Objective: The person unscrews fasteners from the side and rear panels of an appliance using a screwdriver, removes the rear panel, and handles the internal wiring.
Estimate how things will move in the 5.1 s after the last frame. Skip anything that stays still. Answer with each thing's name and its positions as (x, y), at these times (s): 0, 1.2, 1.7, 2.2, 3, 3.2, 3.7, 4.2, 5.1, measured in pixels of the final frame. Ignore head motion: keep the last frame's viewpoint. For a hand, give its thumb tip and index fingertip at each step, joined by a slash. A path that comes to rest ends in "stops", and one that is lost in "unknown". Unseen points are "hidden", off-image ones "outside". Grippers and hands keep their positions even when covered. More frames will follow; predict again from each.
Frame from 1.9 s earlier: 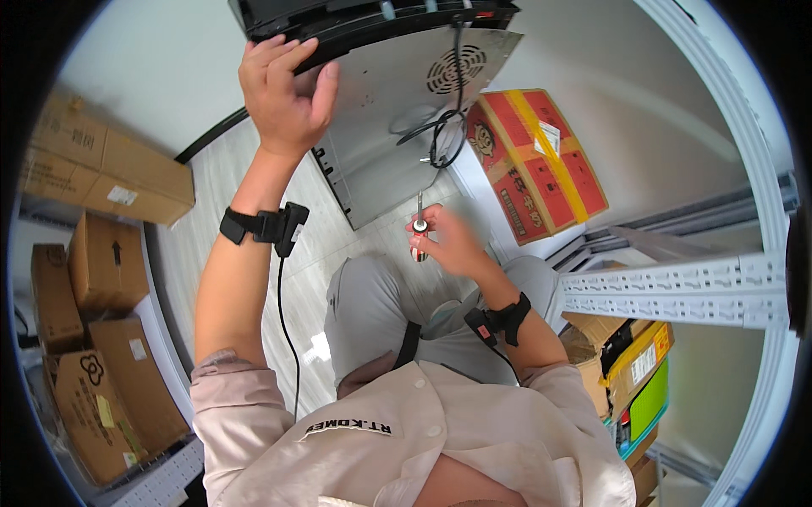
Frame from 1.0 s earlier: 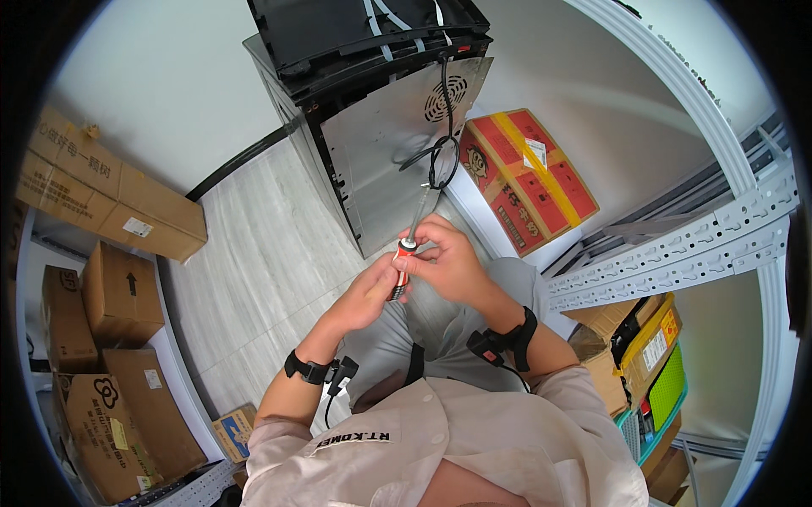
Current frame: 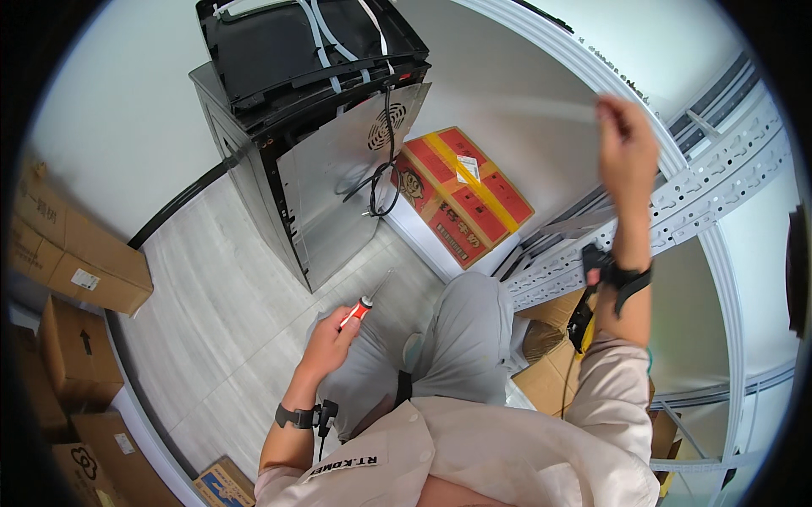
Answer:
red-handled screwdriver: (362, 307) (391, 289) (376, 273) (387, 276) (369, 285) stops
left hand: (357, 318)/(358, 323) (385, 302)/(391, 297) (333, 221)/(323, 193) (298, 144)/(279, 110) (287, 135)/(264, 124) (292, 131)/(268, 119) (283, 134)/(263, 120) (277, 138)/(251, 124) (276, 139)/(244, 125)
right hand: (599, 109)/(599, 100) (409, 306)/(405, 290) (380, 309)/(374, 294) (396, 292)/(396, 292) (373, 293)/(381, 291) (378, 291)/(384, 287) (377, 292)/(376, 285) stops

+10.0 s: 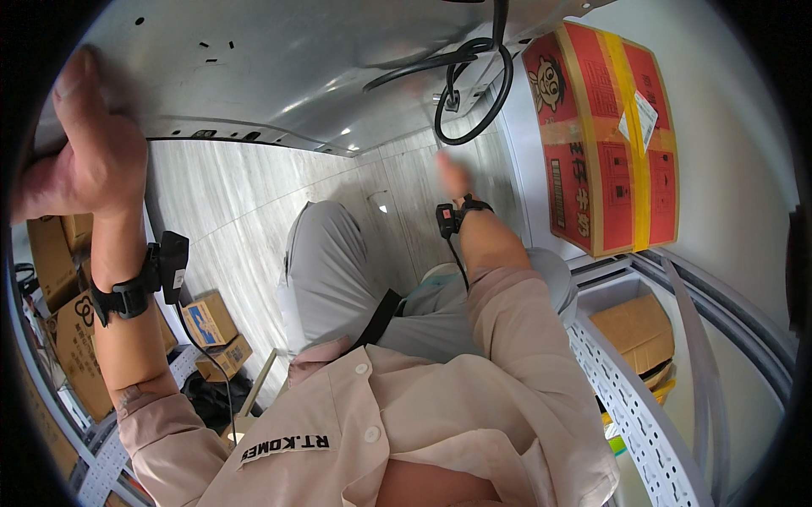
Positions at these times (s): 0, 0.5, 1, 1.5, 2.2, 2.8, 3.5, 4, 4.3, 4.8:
right hand: (440, 153)/(441, 167) (435, 158)/(439, 161) (436, 167)/(437, 157) (436, 159)/(437, 158) (438, 165)/(438, 157) (434, 163)/(436, 157) (439, 156)/(442, 155) (456, 157)/(460, 156) (427, 161)/(430, 166) (443, 158)/(454, 159)

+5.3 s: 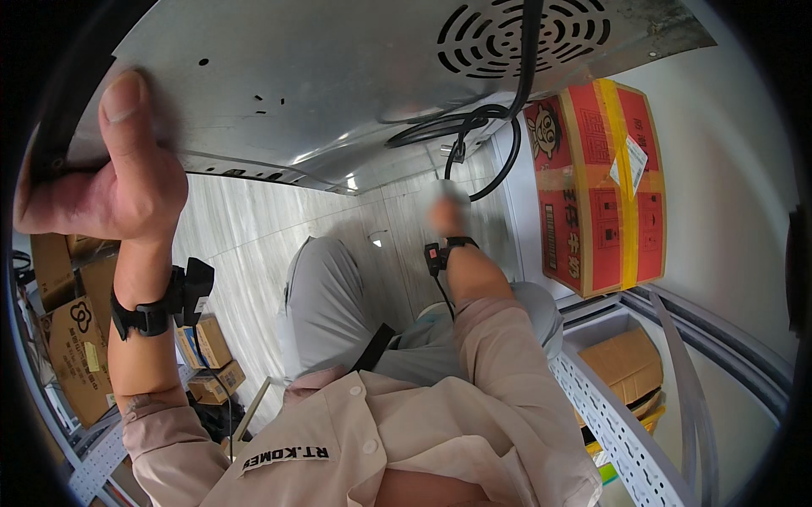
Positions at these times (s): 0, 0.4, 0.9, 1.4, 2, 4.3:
red-handled screwdriver: (441, 199) (459, 194) (456, 194) (454, 203) (419, 189) (402, 214)
right hand: (446, 204)/(450, 202) (464, 200)/(469, 199) (455, 199)/(461, 195) (456, 194)/(463, 189) (437, 181)/(454, 169) (464, 216)/(467, 214)

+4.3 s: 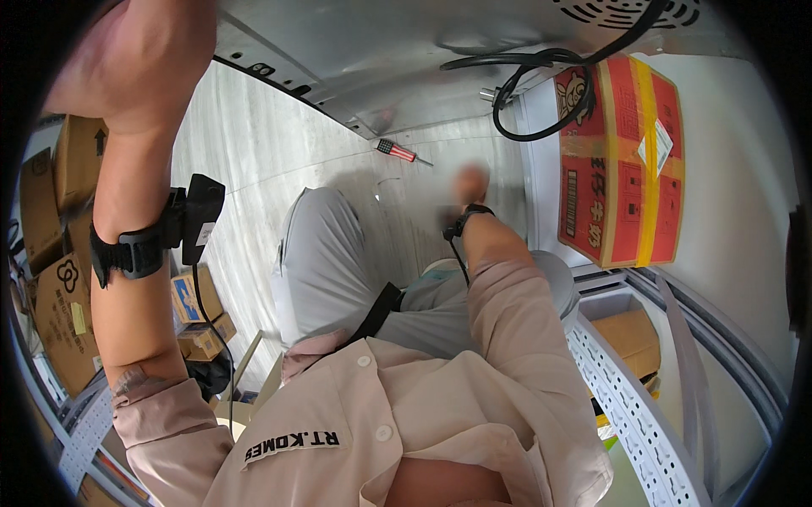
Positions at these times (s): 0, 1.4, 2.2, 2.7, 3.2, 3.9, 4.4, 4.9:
right hand: (460, 174)/(462, 172) (426, 145)/(427, 139) (413, 156)/(416, 158) (519, 230)/(526, 219) unknown

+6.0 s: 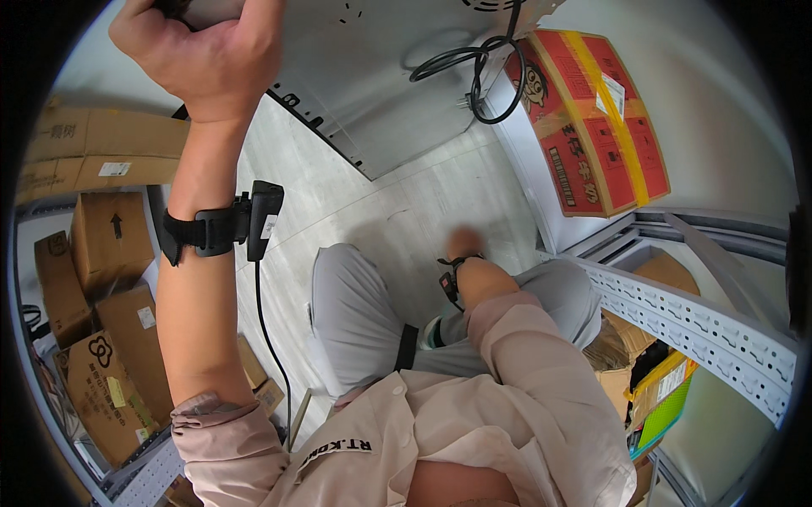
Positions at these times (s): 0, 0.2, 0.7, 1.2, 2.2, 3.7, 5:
red-handled screwdriver: hidden hidden (425, 204) (409, 197) stops
right hand: (454, 236)/(458, 237) (450, 240)/(456, 236) (421, 212)/(429, 208) (410, 212)/(421, 200) (407, 211)/(414, 204) (409, 209)/(414, 200) (404, 201)/(406, 197)

